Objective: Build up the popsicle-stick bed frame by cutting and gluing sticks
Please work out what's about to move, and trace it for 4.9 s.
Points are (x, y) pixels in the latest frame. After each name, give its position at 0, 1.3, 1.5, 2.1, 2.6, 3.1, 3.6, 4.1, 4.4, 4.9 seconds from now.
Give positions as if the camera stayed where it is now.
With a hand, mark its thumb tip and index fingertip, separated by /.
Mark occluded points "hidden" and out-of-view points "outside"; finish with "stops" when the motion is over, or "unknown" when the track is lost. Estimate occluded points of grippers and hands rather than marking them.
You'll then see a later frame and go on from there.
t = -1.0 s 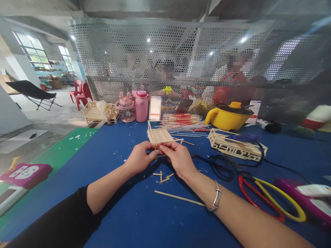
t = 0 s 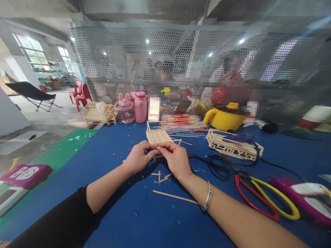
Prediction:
left hand: (158, 150)/(158, 153) (162, 152)/(163, 144) (161, 151)/(162, 142) (162, 152)/(164, 144) (160, 155)/(163, 145) stops
right hand: (158, 147)/(157, 146) (161, 146)/(161, 149) (161, 147)/(162, 149) (164, 147)/(163, 149) (162, 146)/(164, 149) (162, 146)/(164, 150) (162, 147)/(160, 148) stops

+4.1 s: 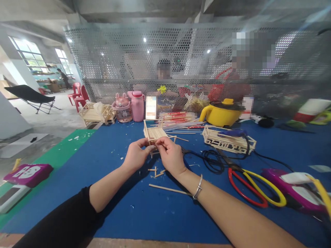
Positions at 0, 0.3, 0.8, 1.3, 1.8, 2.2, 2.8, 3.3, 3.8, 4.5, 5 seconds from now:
short wooden stick piece: (155, 172) (155, 172) (155, 172) (155, 172) (155, 172) (155, 172) hidden hidden (157, 146) stops
right hand: (159, 144)/(155, 144) (159, 145)/(155, 145) (157, 144)/(156, 145) (157, 143)/(156, 145) (157, 145)/(154, 143) (184, 128)/(179, 127) (155, 170)/(153, 171) (150, 168)/(150, 171) (160, 148)/(157, 150) (158, 145)/(155, 145) (157, 146)/(155, 145)

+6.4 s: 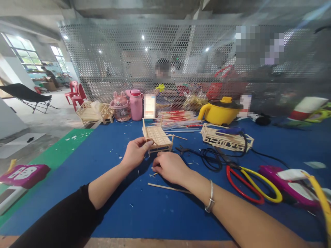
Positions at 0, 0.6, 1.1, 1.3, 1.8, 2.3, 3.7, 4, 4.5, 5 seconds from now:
right hand: (155, 168)/(155, 169) (164, 134)/(159, 132) (159, 135)/(152, 136) (158, 135)/(150, 132) (157, 134)/(149, 130) (157, 134)/(150, 129) stops

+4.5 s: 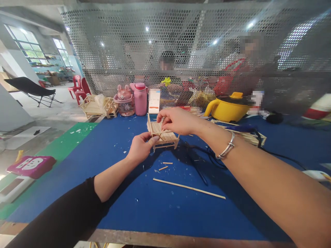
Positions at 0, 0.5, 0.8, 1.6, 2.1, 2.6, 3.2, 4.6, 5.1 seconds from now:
wooden stick bed frame with corner posts: (163, 136) (162, 136) (162, 134) (162, 132) (162, 133) (161, 132) (160, 131) (157, 133) (150, 131)
long thin wooden stick: (185, 131) (185, 131) (185, 131) (185, 131) (185, 131) (185, 131) (185, 131) (185, 131) (185, 121)
short wooden stick piece: (155, 135) (155, 135) (155, 134) (155, 135) (155, 134) (155, 135) (155, 134) (147, 133) (140, 131)
left hand: (159, 136)/(161, 136) (159, 137)/(161, 136) (159, 137)/(161, 136) (160, 137)/(161, 136) (160, 137)/(161, 136) (159, 137)/(161, 136) (160, 137)/(161, 137) (150, 134)/(151, 139) (143, 133)/(144, 133)
right hand: (164, 128)/(158, 124) (165, 128)/(159, 125) (170, 121)/(164, 119) (184, 134)/(186, 134) (174, 163)/(174, 165) (171, 139)/(168, 141) (171, 139)/(168, 140) (186, 138)/(187, 142) (193, 131)/(194, 128)

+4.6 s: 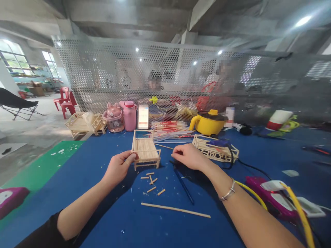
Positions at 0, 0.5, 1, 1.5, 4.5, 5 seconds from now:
wooden stick bed frame with corner posts: (145, 150) (138, 148) (135, 148) stops
dark blue-handled cutting pliers: (180, 180) (180, 180) (180, 180) (179, 173) hidden (215, 182)
long thin wooden stick: (165, 147) (169, 141) (185, 180) (157, 159) (173, 174) (173, 174)
left hand: (137, 154)/(139, 158) (130, 153)/(132, 152) (131, 157)/(113, 138) (155, 164)/(157, 162) (178, 165)/(175, 165) (167, 136)/(163, 132)
right hand: (172, 155)/(173, 158) (178, 147)/(179, 144) (215, 192)/(208, 194) (187, 186)/(190, 190) unknown

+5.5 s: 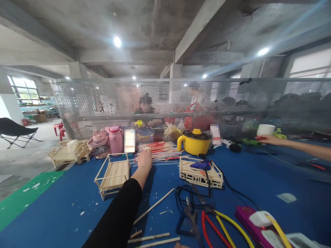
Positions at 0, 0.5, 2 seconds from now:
left hand: (152, 158)/(149, 154) (154, 157)/(151, 154) (157, 160)/(155, 157)
right hand: (265, 127)/(252, 131) (268, 136)/(265, 150) (253, 199)/(253, 230)

